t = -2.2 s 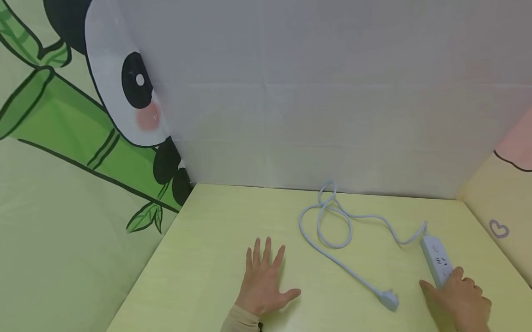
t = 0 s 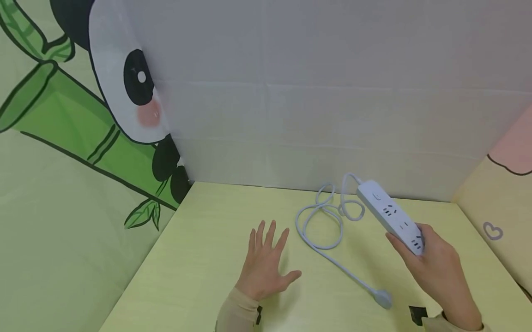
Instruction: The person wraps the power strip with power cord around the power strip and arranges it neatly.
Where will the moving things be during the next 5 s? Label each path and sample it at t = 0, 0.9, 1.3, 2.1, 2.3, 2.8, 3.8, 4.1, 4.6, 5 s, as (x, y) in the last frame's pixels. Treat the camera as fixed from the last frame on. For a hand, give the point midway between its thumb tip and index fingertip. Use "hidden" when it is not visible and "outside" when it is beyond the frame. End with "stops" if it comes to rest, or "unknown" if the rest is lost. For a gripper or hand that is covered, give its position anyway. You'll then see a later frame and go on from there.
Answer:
white power strip with cord: (391, 217) (361, 228) (353, 237) (349, 250) (353, 247) (355, 248) (351, 260) (350, 263) (350, 266) (348, 267)
left hand: (286, 249) (302, 232) (301, 228) (303, 237) (300, 234) (298, 232) (295, 229) (294, 230) (293, 231) (295, 235)
right hand: (392, 232) (361, 247) (354, 254) (350, 265) (353, 264) (354, 264) (352, 273) (353, 276) stops

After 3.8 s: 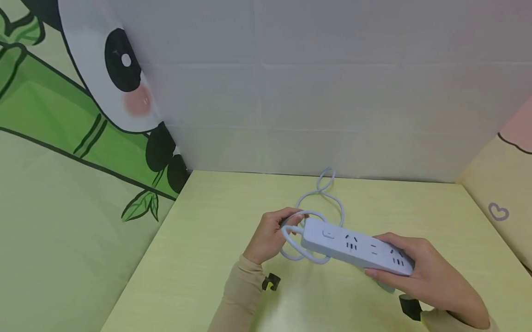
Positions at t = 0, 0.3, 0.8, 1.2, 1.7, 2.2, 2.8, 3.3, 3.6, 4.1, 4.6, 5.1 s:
white power strip with cord: (357, 247) (357, 251) (356, 255) (355, 256) (348, 248) (344, 233) (343, 232) (344, 229) (345, 226) (345, 222) (345, 220) (349, 217)
left hand: (297, 216) (296, 217) (295, 219) (297, 222) (300, 227) (303, 226) (301, 223) (307, 227) (305, 225) (299, 219) (302, 221) (309, 228)
right hand: (359, 260) (360, 264) (360, 266) (358, 267) (352, 260) (346, 245) (355, 245) (360, 244) (357, 239) (347, 235) (348, 234) (351, 232)

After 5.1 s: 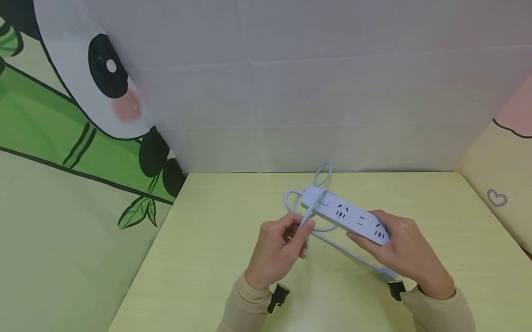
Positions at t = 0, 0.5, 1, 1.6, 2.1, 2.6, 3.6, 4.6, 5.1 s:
white power strip with cord: (346, 215) (355, 210) (360, 208) (366, 206) (373, 200) (378, 198) (376, 202) (371, 218) (368, 227)
left hand: (305, 229) (309, 236) (310, 247) (308, 243) (317, 248) (313, 247) (304, 244) (294, 241) (288, 237)
right hand: (349, 229) (356, 225) (362, 225) (367, 224) (372, 218) (378, 217) (375, 221) (373, 234) (370, 243)

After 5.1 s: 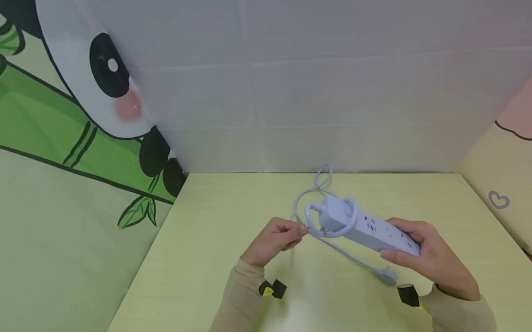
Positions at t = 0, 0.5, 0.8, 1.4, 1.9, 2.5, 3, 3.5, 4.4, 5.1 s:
white power strip with cord: (369, 228) (365, 238) (363, 248) (360, 266) (356, 278) (345, 279) (341, 266) (339, 251) (344, 227) (357, 209)
left hand: (288, 237) (289, 238) (297, 236) (293, 250) (298, 256) (302, 243) (299, 237) (299, 232) (297, 225) (302, 228)
right hand: (371, 244) (369, 252) (368, 261) (371, 277) (368, 287) (358, 289) (352, 279) (351, 264) (352, 243) (361, 227)

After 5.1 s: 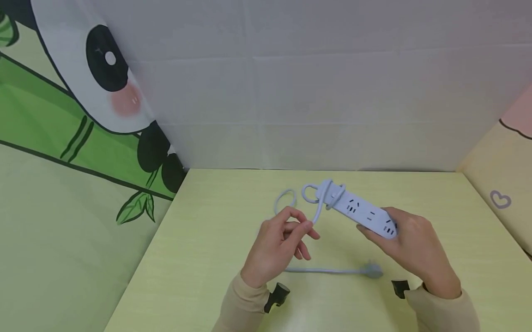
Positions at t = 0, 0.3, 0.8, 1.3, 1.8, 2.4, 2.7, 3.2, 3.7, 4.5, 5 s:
white power strip with cord: (357, 208) (360, 207) (359, 204) (359, 203) (361, 204) (362, 206) (362, 208) (362, 212) (363, 214) (360, 220) (360, 227)
left hand: (301, 226) (303, 226) (302, 227) (303, 226) (305, 226) (309, 227) (308, 230) (309, 235) (309, 239) (306, 239) (307, 242)
right hand: (361, 226) (363, 224) (361, 222) (359, 220) (360, 222) (362, 223) (361, 224) (362, 228) (364, 231) (362, 235) (362, 243)

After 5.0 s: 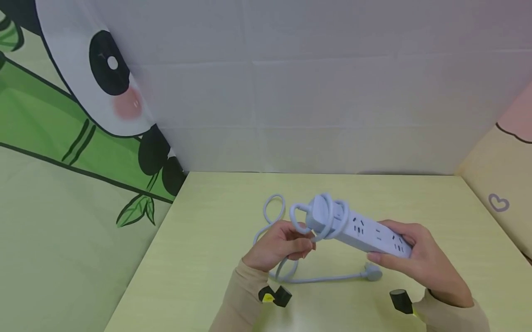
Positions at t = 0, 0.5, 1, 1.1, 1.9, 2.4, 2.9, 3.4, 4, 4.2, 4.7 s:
white power strip with cord: (358, 230) (363, 233) (365, 244) (364, 248) (361, 265) (360, 273) (357, 278) (353, 284) (343, 282) (342, 280) (341, 273)
left hand: (306, 244) (307, 249) (304, 252) (307, 253) (302, 258) (303, 257) (308, 260) (308, 261) (308, 262) (309, 259) (307, 251)
right hand: (361, 245) (367, 245) (370, 256) (369, 259) (369, 274) (367, 279) (366, 286) (363, 292) (354, 291) (351, 290) (349, 282)

